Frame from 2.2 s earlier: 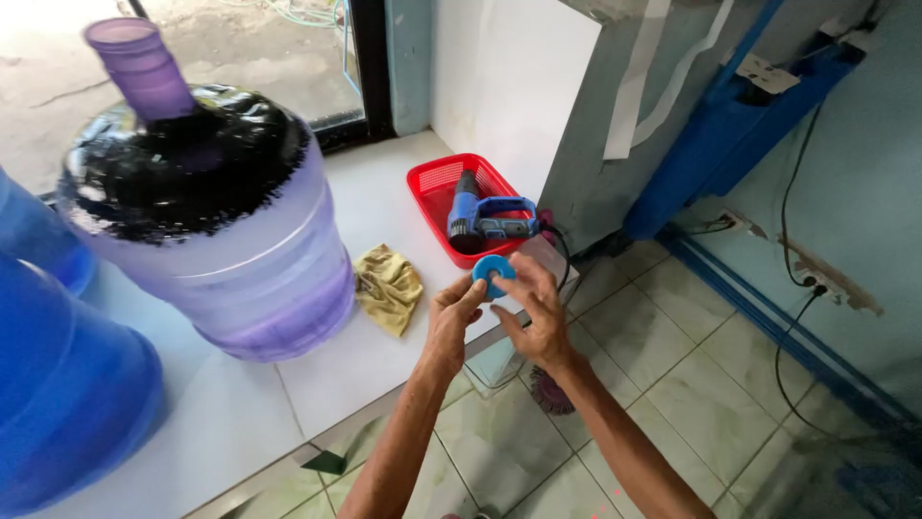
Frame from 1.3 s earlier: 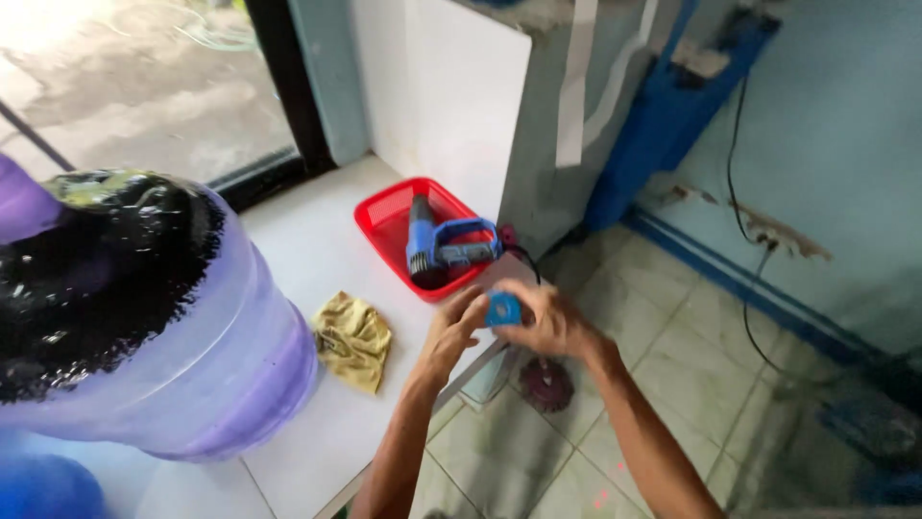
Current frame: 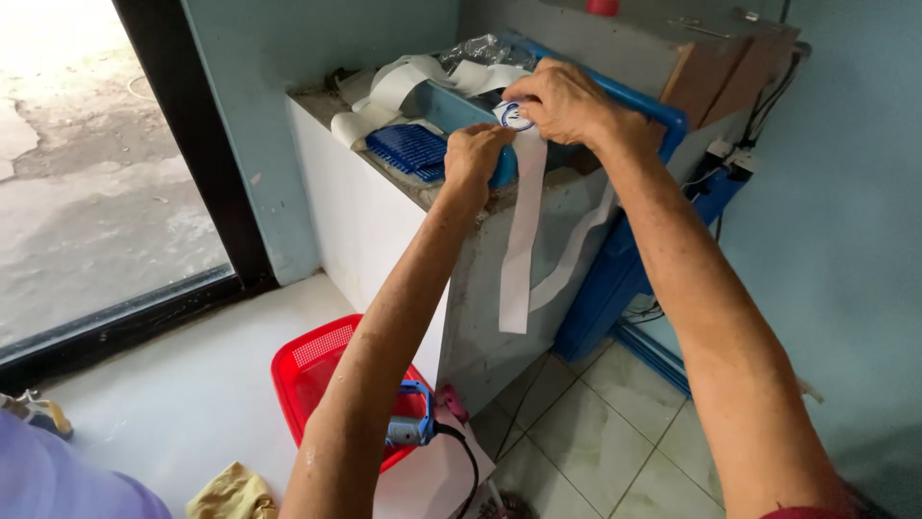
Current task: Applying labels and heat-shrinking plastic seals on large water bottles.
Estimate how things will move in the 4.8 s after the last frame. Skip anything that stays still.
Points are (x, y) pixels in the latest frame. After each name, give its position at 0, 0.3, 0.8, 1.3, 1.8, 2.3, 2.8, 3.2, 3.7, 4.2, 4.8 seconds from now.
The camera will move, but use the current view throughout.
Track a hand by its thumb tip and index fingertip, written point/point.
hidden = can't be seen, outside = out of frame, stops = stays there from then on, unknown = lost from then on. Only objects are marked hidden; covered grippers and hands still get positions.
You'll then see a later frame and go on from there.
blue bottle cap: (504, 167) (507, 168) (507, 170) (509, 171) (507, 175) (507, 173) (508, 171) (520, 175) (491, 354) (436, 486) (408, 500)
round white and blue sticker: (516, 117) (516, 120) (518, 122) (533, 124) (531, 139) (530, 142) (530, 146) (577, 185) (479, 470) outside outside
white label backing strip: (527, 195) (543, 193) (542, 191) (538, 187) (537, 193) (532, 195) (528, 204) (523, 214) (452, 403) stops
left hand: (511, 128)/(500, 132) (510, 133)/(505, 133) (509, 131)/(503, 131) (522, 134)/(524, 137) (526, 142)/(518, 142) (523, 143)/(525, 128) (522, 138)/(527, 128) (536, 138)/(516, 126) (449, 311)/(501, 321) (415, 501)/(442, 452) (382, 477)/(416, 485)
right hand: (521, 103)/(508, 90) (520, 108)/(512, 95) (519, 118)/(521, 104) (528, 104)/(522, 95) (535, 121)/(528, 113) (526, 122)/(525, 111) (533, 127)/(535, 124) (596, 189)/(602, 180) (506, 480)/(510, 469) (496, 515)/(486, 504) outside

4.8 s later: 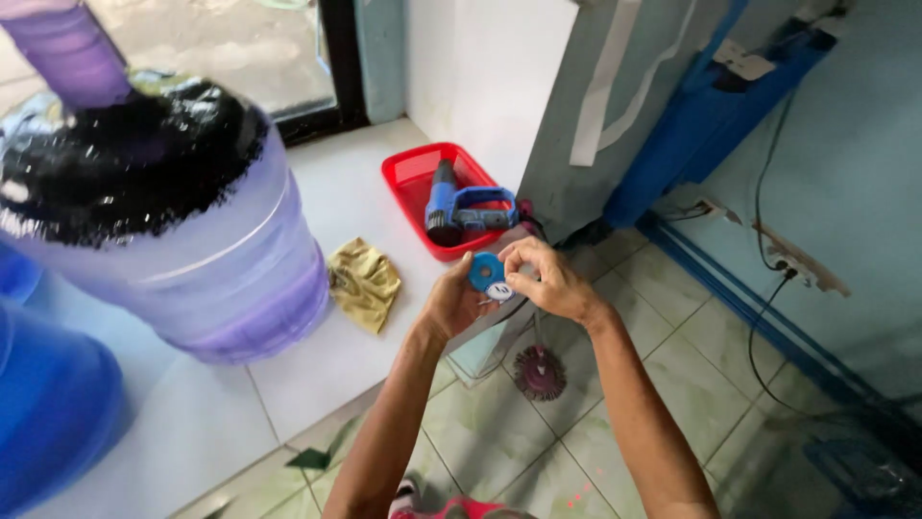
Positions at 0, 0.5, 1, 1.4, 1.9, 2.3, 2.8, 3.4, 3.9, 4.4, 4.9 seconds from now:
round white and blue sticker: (500, 290) (492, 288) (494, 280) (497, 280) (490, 268) (487, 262) (491, 275) (498, 281) (493, 276) (492, 276) (494, 286)
left hand: (466, 250)/(493, 261) (447, 248)/(485, 270) (461, 251)/(488, 287) (465, 251)/(490, 288) (491, 275)/(493, 255) (462, 262)/(486, 264) (465, 267)/(487, 268) (469, 271)/(490, 273) (468, 275)/(490, 278) stops
right hand: (512, 272)/(513, 272) (499, 273)/(503, 269) (499, 265)/(503, 261) (500, 263)/(505, 260) (495, 254)/(499, 252) (494, 251)/(498, 248) (496, 264)/(498, 260) (503, 269)/(503, 263) (498, 261)/(503, 260) (502, 262)/(503, 259) (501, 271)/(500, 267)

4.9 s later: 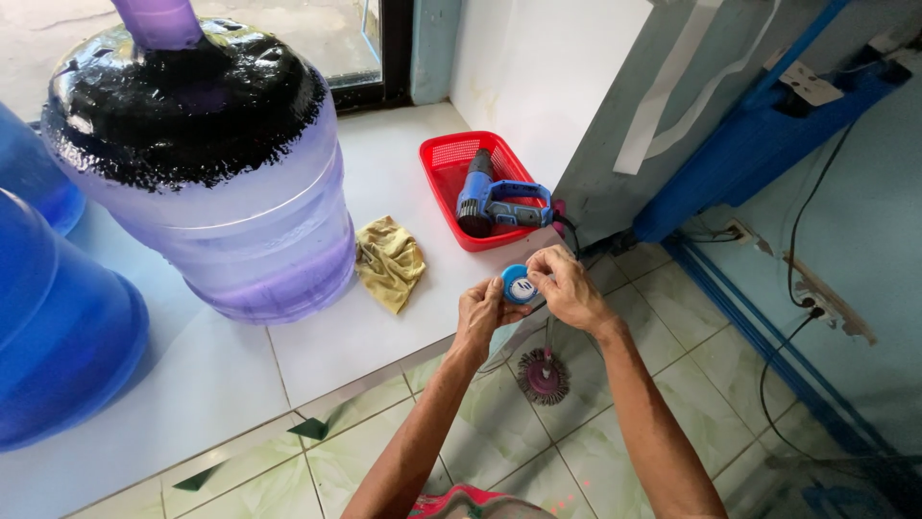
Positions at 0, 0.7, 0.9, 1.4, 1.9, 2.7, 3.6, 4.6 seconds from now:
blue bottle cap: (519, 283) (520, 288) (519, 289) (514, 287) (478, 260) (158, 14) outside (383, 165)
round white and blue sticker: (523, 288) (521, 288) (520, 289) (514, 289) (480, 262) (162, 18) hidden hidden
purple water bottle with black top: (210, 167) (210, 167) (210, 167) (210, 167) (210, 167) (210, 167) (195, 190) (244, 186)
left hand: (497, 275)/(518, 284) (498, 279)/(517, 287) (498, 280)/(517, 288) (492, 278)/(510, 291) (473, 256)/(479, 251) (125, 40)/outside outside (108, 69)/(154, 61)
right hand: (532, 274)/(532, 270) (529, 272)/(534, 270) (527, 273)/(533, 271) (528, 262)/(530, 264) (480, 251)/(485, 241) (188, 3)/outside outside (403, 151)/(391, 145)

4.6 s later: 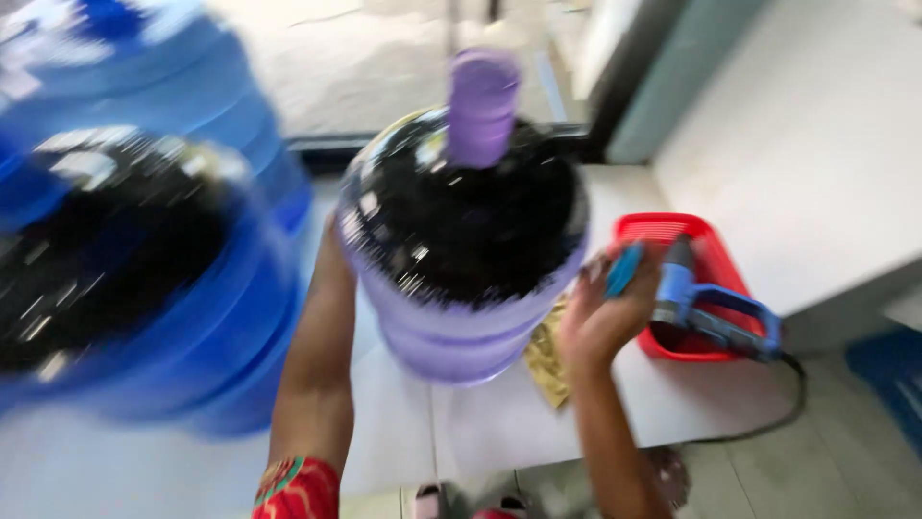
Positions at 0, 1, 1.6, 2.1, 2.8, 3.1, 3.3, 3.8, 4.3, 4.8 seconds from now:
blue bottle cap: (624, 270) (638, 173) (637, 41) (616, 23) (609, 64) (586, 75) (587, 91) (581, 76) (591, 60) (610, 55)
purple water bottle with black top: (464, 238) (517, 230) (546, 242) stops
left hand: (397, 117)/(430, 109) (426, 309)/(413, 284) (457, 304)/(431, 265) (505, 216)/(529, 194) (562, 67)/(592, 21) (655, 15)/outside (657, 21)/(613, 62) outside (550, 3)/outside outside/(575, 28)
right hand: (655, 261)/(642, 251) (651, 168)/(639, 163) (665, 49)/(649, 16) outside/(620, 7) (583, 112)/(592, 43) (572, 118)/(585, 54) (574, 119)/(590, 72) (571, 117)/(590, 44) (586, 98)/(581, 51) (607, 93)/(628, 17)

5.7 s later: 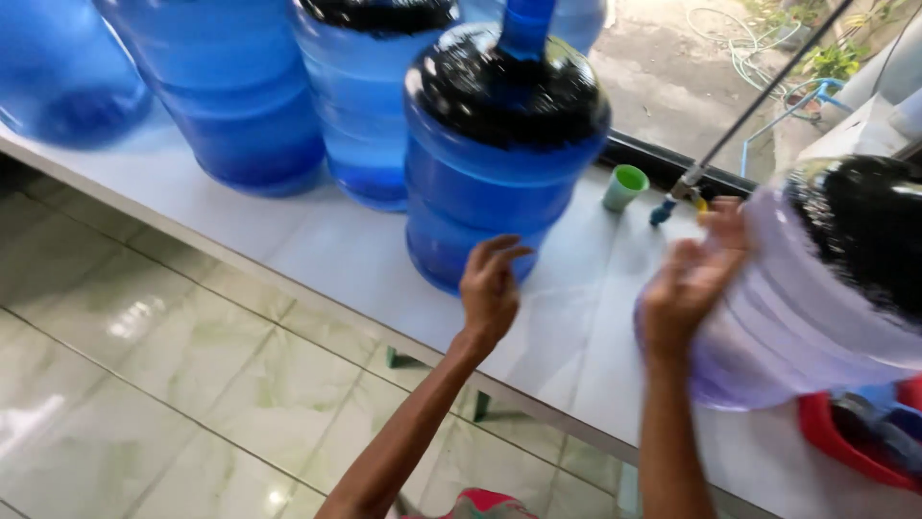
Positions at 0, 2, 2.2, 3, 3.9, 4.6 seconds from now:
left hand: (504, 273)/(530, 252) (494, 230)/(460, 154) (469, 216)/(445, 153) (335, 52)/(322, 15) (332, 78)/(321, 48) (557, 391)/(577, 379)

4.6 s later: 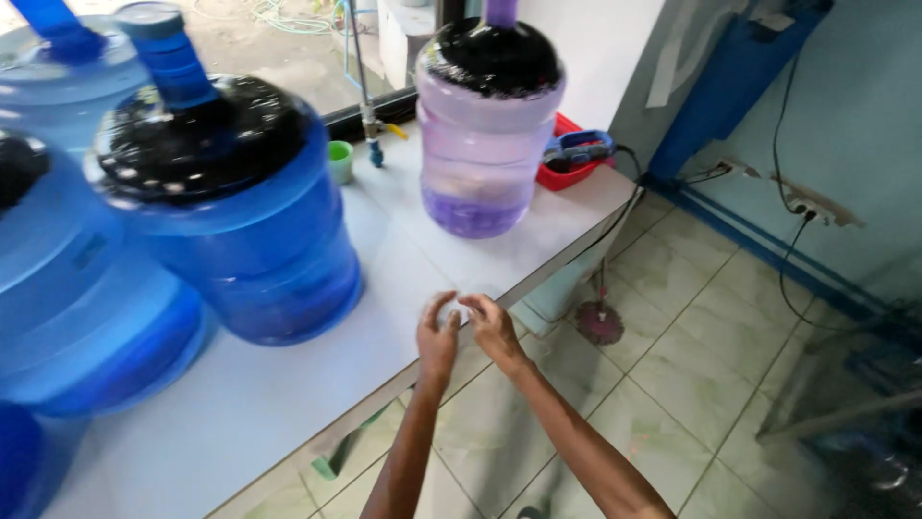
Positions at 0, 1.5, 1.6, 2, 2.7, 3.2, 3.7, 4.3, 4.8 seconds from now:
blue plastic shrink seal: hidden outside outside outside outside outside outside (627, 87) (643, 118)
left hand: (445, 313)/(444, 293) (640, 57)/(652, 29) (639, 39)/(649, 12) outside outside outside outside (611, 96)/(605, 105) (626, 122)/(616, 134)
right hand: (471, 307)/(461, 298) outside outside outside outside outside outside (645, 60)/(645, 65) (661, 97)/(663, 90)

